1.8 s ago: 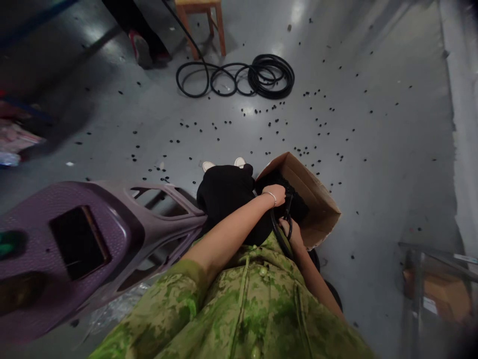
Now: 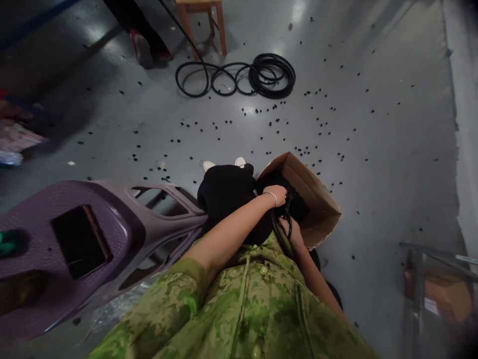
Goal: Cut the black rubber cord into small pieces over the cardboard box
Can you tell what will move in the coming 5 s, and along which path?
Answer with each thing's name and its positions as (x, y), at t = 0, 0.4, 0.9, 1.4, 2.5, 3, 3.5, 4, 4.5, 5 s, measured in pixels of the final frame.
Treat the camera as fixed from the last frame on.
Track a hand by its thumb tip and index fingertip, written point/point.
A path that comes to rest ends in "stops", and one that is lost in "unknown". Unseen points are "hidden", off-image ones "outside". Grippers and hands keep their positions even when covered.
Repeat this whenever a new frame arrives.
right hand: (280, 218)/(279, 221) (280, 219)/(279, 221) (280, 219)/(279, 221) (280, 218)/(279, 221) (282, 218)/(284, 228) (284, 217)/(285, 225) (281, 220)/(283, 230) (281, 221)/(283, 230) (283, 222)/(281, 225) (282, 219)/(281, 222)

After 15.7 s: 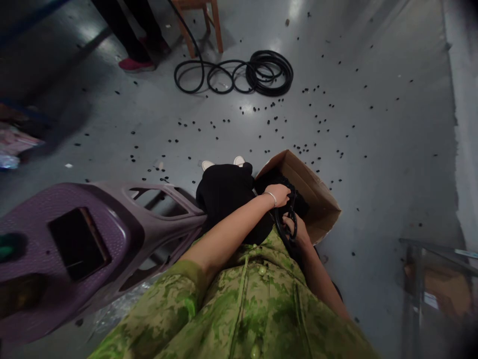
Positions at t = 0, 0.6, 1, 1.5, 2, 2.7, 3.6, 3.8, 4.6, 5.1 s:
right hand: (284, 217)/(284, 217) (286, 220)/(289, 228) (285, 219)/(283, 219) (284, 218)/(283, 219) unknown

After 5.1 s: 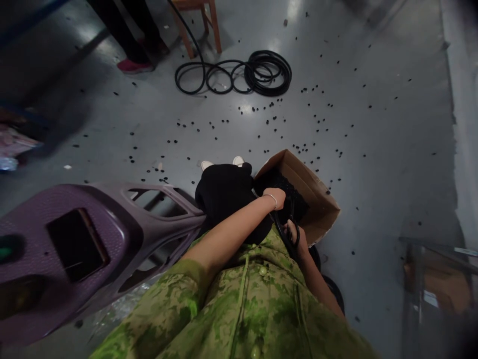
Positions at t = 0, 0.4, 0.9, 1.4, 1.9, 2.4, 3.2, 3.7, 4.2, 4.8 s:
black scissors: (294, 219) (293, 219) (292, 216) (290, 218) (288, 219) (289, 218) (283, 224) (284, 225) (287, 228) (293, 232)
black rubber cord: (279, 225) (279, 225) (279, 225) (278, 226) (277, 226) (278, 225) (277, 228) (277, 227) (288, 205) (266, 223)
left hand: (281, 204)/(278, 201) (284, 203)/(280, 201) (283, 203)/(280, 201) (280, 205)/(278, 202) (278, 206)/(276, 203) (278, 206)/(277, 203) (271, 211)/(274, 209) (279, 206)/(278, 204) (286, 175)/(283, 182) (251, 205)/(249, 205)
right hand: (288, 219)/(284, 230) (288, 219)/(286, 230) (286, 216)/(284, 225) (284, 217)/(282, 226) (281, 219)/(281, 230) (282, 218)/(281, 227) (275, 220)/(278, 230) (278, 222)/(280, 231) unknown

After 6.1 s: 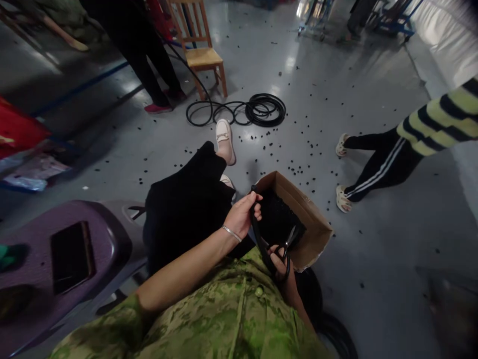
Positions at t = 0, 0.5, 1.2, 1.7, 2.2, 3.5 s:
black scissors: (285, 251) (274, 245) (281, 270) (287, 270) (266, 236) (268, 238)
black rubber cord: (257, 235) (258, 240) (253, 244) (258, 248) (251, 241) (258, 238)
left hand: (258, 192)/(262, 200) (269, 192)/(271, 200) (257, 197)/(255, 206) (264, 209)/(268, 210) (261, 209)/(264, 210) (267, 217)/(269, 217)
right hand: (272, 255)/(270, 254) (264, 247)/(266, 248) (273, 279)/(276, 278) (278, 268)/(282, 267) (260, 238)/(260, 245) (263, 242)/(262, 249)

